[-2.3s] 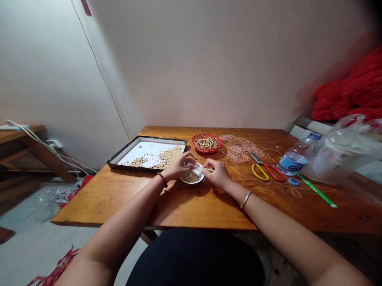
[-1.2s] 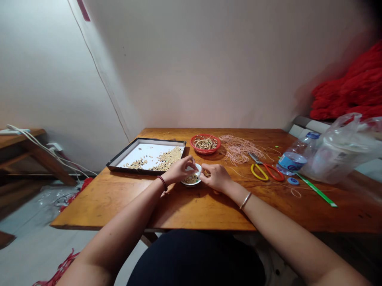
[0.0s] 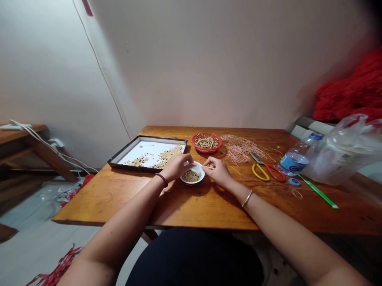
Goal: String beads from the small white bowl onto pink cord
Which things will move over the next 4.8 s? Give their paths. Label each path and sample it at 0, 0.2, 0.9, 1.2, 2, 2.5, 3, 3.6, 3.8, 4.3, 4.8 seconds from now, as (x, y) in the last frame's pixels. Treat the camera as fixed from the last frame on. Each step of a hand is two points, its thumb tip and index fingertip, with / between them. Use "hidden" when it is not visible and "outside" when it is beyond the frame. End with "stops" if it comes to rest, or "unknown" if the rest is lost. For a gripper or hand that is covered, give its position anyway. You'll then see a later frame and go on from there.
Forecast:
left hand: (197, 165)/(192, 164) (196, 166)/(192, 167) (196, 179)/(195, 172) (194, 178)/(194, 172) (198, 166)/(196, 162) stops

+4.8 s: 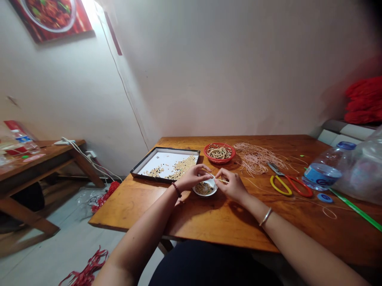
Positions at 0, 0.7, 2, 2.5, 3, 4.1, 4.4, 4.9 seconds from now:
pink cord strung with beads: (221, 180) (219, 184) (221, 184) (220, 184) (221, 184) (214, 181) (214, 182) (220, 181)
left hand: (212, 178)/(210, 173) (214, 181)/(210, 182) (208, 191)/(206, 187) (211, 179)/(211, 176) (214, 174)/(213, 175) (213, 173)/(212, 175) (215, 173)/(213, 175) (218, 179)/(217, 180)
right hand: (215, 179)/(217, 180) (214, 183)/(213, 180) (213, 176)/(217, 178) (215, 174)/(218, 174) (216, 175)/(220, 176) (212, 178)/(211, 178) (213, 179)/(211, 178) (220, 167)/(219, 167)

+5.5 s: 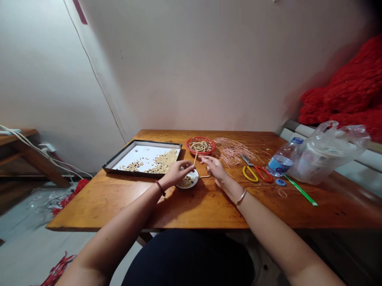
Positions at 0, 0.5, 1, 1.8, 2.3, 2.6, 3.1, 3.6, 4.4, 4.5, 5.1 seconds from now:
left hand: (196, 167)/(194, 171) (197, 169)/(197, 173) (193, 166)/(193, 169) (195, 180)/(194, 178) (194, 179)/(193, 181) (190, 172)/(190, 176) (187, 165)/(186, 170) (183, 161)/(185, 164) (187, 157)/(187, 158) (187, 157)/(187, 158) (184, 155)/(182, 157)
right hand: (202, 159)/(200, 158) (204, 161)/(204, 168) (200, 164)/(199, 167) (203, 159)/(201, 160) (204, 159)/(203, 161) (207, 157)/(207, 160) (210, 157)/(211, 159) (200, 163)/(200, 166) unknown

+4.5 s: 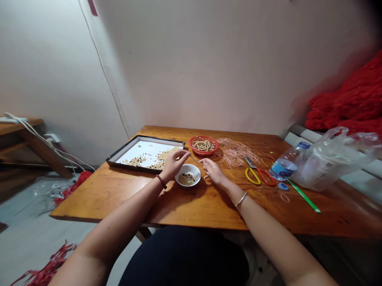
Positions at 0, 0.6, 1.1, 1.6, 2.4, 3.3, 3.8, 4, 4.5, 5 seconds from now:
pink cord strung with beads: (200, 164) (200, 167) (201, 169) (205, 170) (204, 171) (204, 175) stops
right hand: (201, 161)/(198, 164) (202, 166)/(202, 172) (203, 160)/(198, 165) (204, 162)/(204, 170) (200, 163)/(197, 166) (208, 165)/(203, 167) (201, 161)/(199, 166) (202, 163)/(201, 164) (202, 160)/(196, 164) (199, 163)/(198, 166)

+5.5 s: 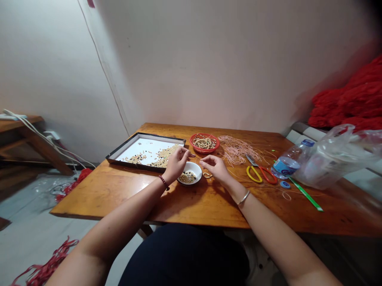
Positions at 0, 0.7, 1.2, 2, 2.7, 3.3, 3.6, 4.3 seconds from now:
left hand: (191, 151)/(189, 155) (183, 145)/(182, 149) (176, 145)/(177, 148) (181, 145)/(181, 149) (191, 150)/(188, 155) (192, 150)/(189, 156) (192, 153)/(190, 156) (198, 163)/(201, 155)
right hand: (200, 161)/(201, 162) (206, 161)/(205, 165) (209, 160)/(207, 163) (209, 162)/(205, 165) (201, 162)/(198, 163) (201, 162)/(199, 163) (211, 153)/(209, 154) (202, 162)/(201, 163)

